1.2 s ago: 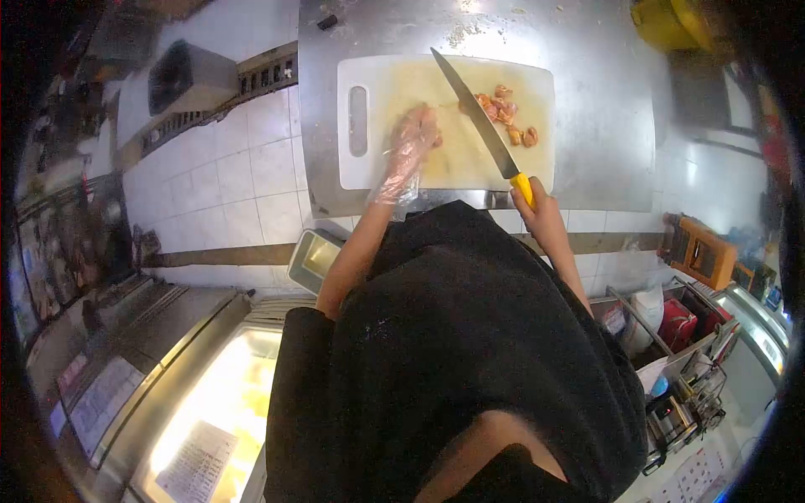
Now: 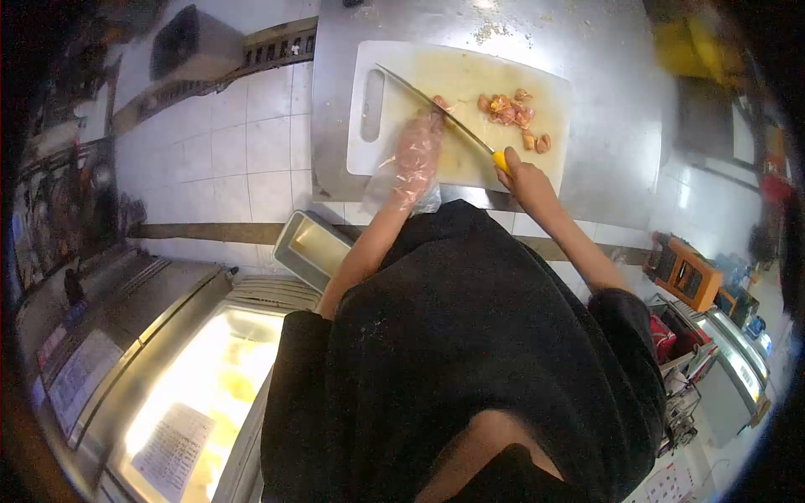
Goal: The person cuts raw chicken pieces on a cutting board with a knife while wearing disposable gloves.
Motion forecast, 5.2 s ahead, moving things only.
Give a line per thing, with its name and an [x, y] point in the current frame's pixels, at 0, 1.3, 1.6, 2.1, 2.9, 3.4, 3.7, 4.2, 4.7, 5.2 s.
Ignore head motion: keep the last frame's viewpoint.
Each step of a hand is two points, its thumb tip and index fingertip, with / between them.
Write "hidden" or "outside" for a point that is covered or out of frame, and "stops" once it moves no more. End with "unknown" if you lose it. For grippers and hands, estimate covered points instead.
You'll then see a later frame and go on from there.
yellow-handled knife: [453, 119] [455, 119] [435, 97] [465, 132] [495, 125] [466, 126] [461, 131] [452, 116] [439, 107] [486, 166]
small cut chicken chunk: hidden hidden hidden hidden [494, 102] [475, 100] stops
left hand: [440, 126]/[435, 120] [437, 111]/[436, 100] [420, 113]/[418, 106] [441, 104]/[444, 88] [453, 131]/[453, 113] [437, 138]/[443, 120] [436, 131]/[447, 113] [440, 131]/[445, 112] [433, 131]/[441, 115] [430, 125]/[432, 118]
right hand: [498, 171]/[508, 161] [494, 170]/[506, 158] [472, 146]/[482, 135] [496, 190]/[510, 182] [516, 188]/[527, 186] [495, 185]/[509, 181] [494, 185]/[507, 180] [491, 171]/[504, 163] [481, 163]/[491, 153] [517, 226]/[528, 220]

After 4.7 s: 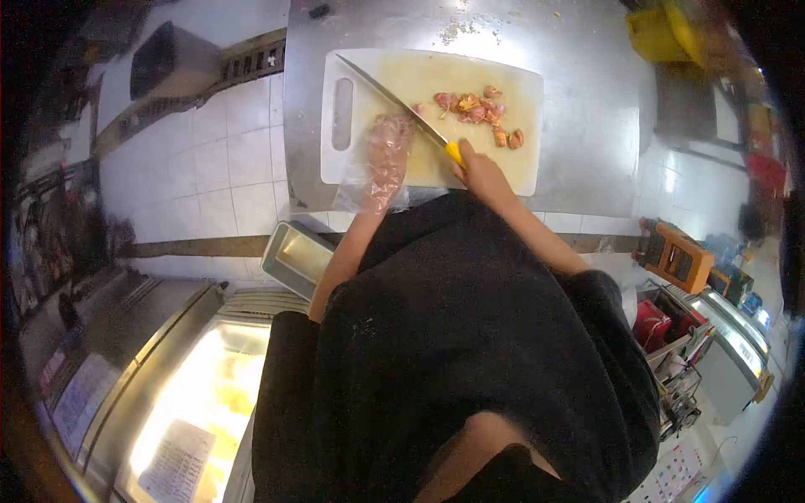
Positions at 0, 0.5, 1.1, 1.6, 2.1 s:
yellow-handled knife: [407, 111] [458, 166] [448, 145] [466, 156] [551, 130]
raw chicken piece: [406, 118] [404, 120] [417, 115] [418, 115] [443, 119]
left hand: [403, 135]/[410, 119] [400, 129]/[401, 122] [415, 135]/[417, 114] [414, 139]/[411, 112] [396, 83]/[413, 72]
right hand: [453, 163]/[463, 152] [493, 223]/[504, 216] [482, 198]/[493, 188] [496, 214]/[507, 208] [558, 184]/[568, 182]

